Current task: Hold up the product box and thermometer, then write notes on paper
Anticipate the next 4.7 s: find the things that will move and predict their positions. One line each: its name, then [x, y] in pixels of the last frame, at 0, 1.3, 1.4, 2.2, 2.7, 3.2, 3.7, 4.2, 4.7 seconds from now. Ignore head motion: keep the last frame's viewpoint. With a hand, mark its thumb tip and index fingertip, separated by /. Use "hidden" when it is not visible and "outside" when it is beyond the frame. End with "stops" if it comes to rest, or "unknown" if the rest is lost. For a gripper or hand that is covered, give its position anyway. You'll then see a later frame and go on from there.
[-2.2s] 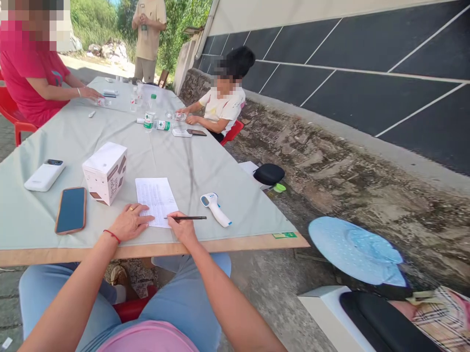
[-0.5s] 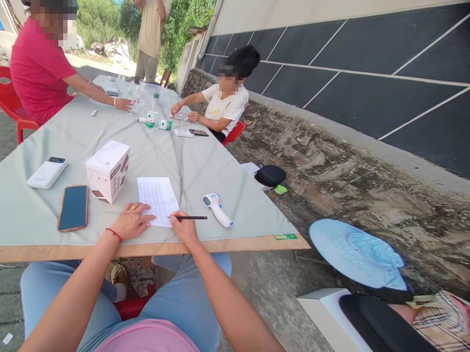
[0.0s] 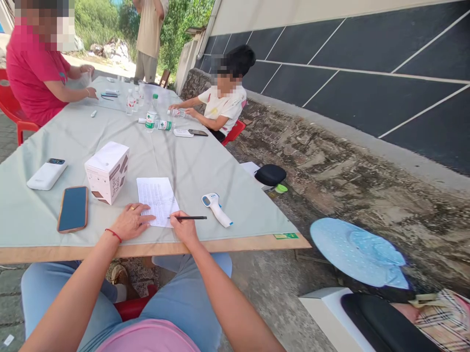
white and brown product box: [107, 172] [105, 169] [105, 169] [128, 181] [130, 184] [130, 185] [131, 184] [131, 184] [124, 180]
white and blue infrared thermometer: [216, 209] [216, 209] [212, 202] [153, 179] [145, 184] [145, 186] [147, 186] [149, 185] [193, 187]
left hand: [148, 223]/[155, 219] [118, 194]/[88, 178] [115, 192]/[89, 179] [127, 195]/[120, 182] [129, 198]/[123, 185] [130, 199]/[122, 183] [128, 196]/[122, 185] [126, 196]/[121, 185] unknown
right hand: [172, 217]/[170, 219] [193, 203]/[183, 194] [203, 201]/[207, 191] [144, 189]/[146, 200] [140, 190]/[142, 201] [140, 192]/[141, 201] [140, 192]/[142, 201] [140, 192]/[142, 200] [181, 196]/[180, 203]

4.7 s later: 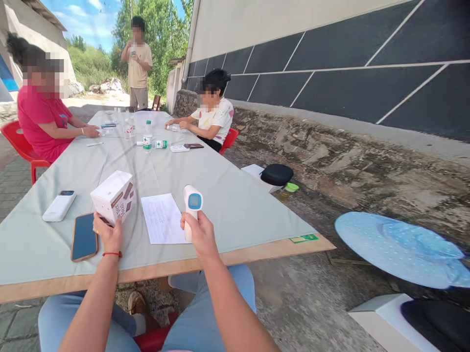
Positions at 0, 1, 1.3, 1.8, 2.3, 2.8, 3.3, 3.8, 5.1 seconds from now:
white and brown product box: [130, 204] [118, 198] stops
white and blue infrared thermometer: [192, 204] [219, 214] [225, 221] stops
black pen: [191, 229] [191, 229] [189, 223] [197, 226] [204, 233] [197, 231] stops
right hand: [184, 213]/[184, 220] [218, 221]/[222, 214] [192, 228]/[189, 219] [194, 225]/[195, 219] [185, 236]/[184, 234] [181, 235]/[181, 237] stops

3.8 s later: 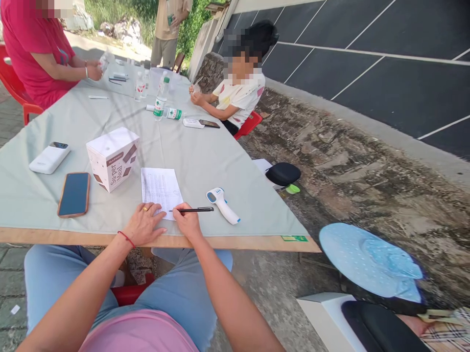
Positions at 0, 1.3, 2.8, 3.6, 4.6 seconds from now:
white and brown product box: [113, 159] [113, 159] [113, 157] [135, 178] [128, 167]
white and blue infrared thermometer: [222, 205] [222, 205] [215, 197] [166, 182] [145, 172]
black pen: [192, 209] [193, 210] [188, 198] stops
left hand: [166, 229]/[166, 216] [165, 229]/[166, 216] [120, 180]/[94, 166] [120, 183]/[120, 175] [127, 179]/[122, 172]
right hand: [175, 210]/[175, 213] [176, 211]/[176, 213] [205, 196]/[209, 186] [168, 188]/[161, 192] [137, 180]/[137, 191]

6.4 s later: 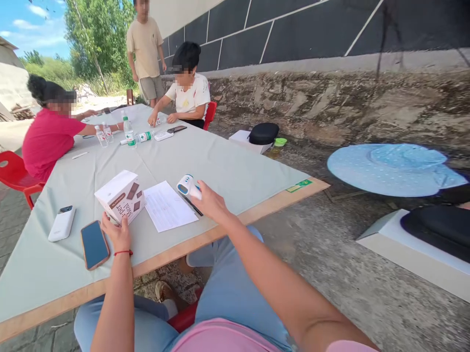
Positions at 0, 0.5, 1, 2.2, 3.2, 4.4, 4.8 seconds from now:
white and blue infrared thermometer: [189, 188] [209, 190] [217, 198] stops
black pen: [193, 205] [193, 205] [193, 198] [199, 220] stops
left hand: [125, 216]/[104, 211] [145, 222]/[144, 215] [166, 231]/[169, 221] [183, 241]/[180, 229] stops
right hand: [193, 197]/[194, 185] [210, 197]/[211, 191] [198, 204]/[189, 199] [188, 219]/[187, 218] [185, 225]/[185, 228] stops

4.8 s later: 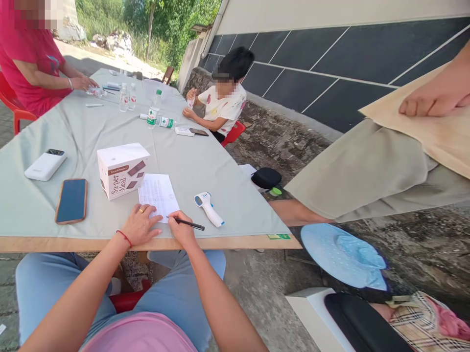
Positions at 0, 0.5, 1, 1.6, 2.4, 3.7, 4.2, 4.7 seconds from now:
white and brown product box: [123, 170] [123, 170] [123, 170] [119, 168] [124, 179] stops
white and blue infrared thermometer: [209, 208] [209, 208] [209, 208] [204, 200] [139, 184] stops
black pen: [187, 222] [188, 222] [190, 218] [181, 204] stops
left hand: [160, 230]/[162, 219] [161, 230]/[162, 219] [160, 227]/[162, 217] [121, 185]/[103, 169] [118, 186]/[115, 181] stops
right hand: [171, 218]/[170, 220] [173, 217]/[171, 219] [184, 205]/[179, 200] [198, 205]/[206, 201] [133, 191]/[134, 200] stops

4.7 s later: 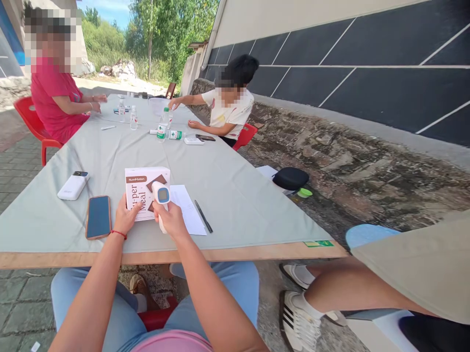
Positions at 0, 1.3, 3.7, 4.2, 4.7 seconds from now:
white and brown product box: [146, 194] [124, 180] [127, 183] stops
white and blue infrared thermometer: [162, 198] [220, 201] [232, 213] stops
black pen: [203, 216] [203, 216] [215, 217] [220, 217] [213, 222]
left hand: [141, 201]/[136, 196] [129, 197]/[111, 187] [166, 226]/[156, 212] unknown
right hand: [154, 202]/[155, 210] [211, 209]/[209, 210] [199, 211]/[198, 210] [198, 216]/[198, 216] [194, 225]/[194, 227]

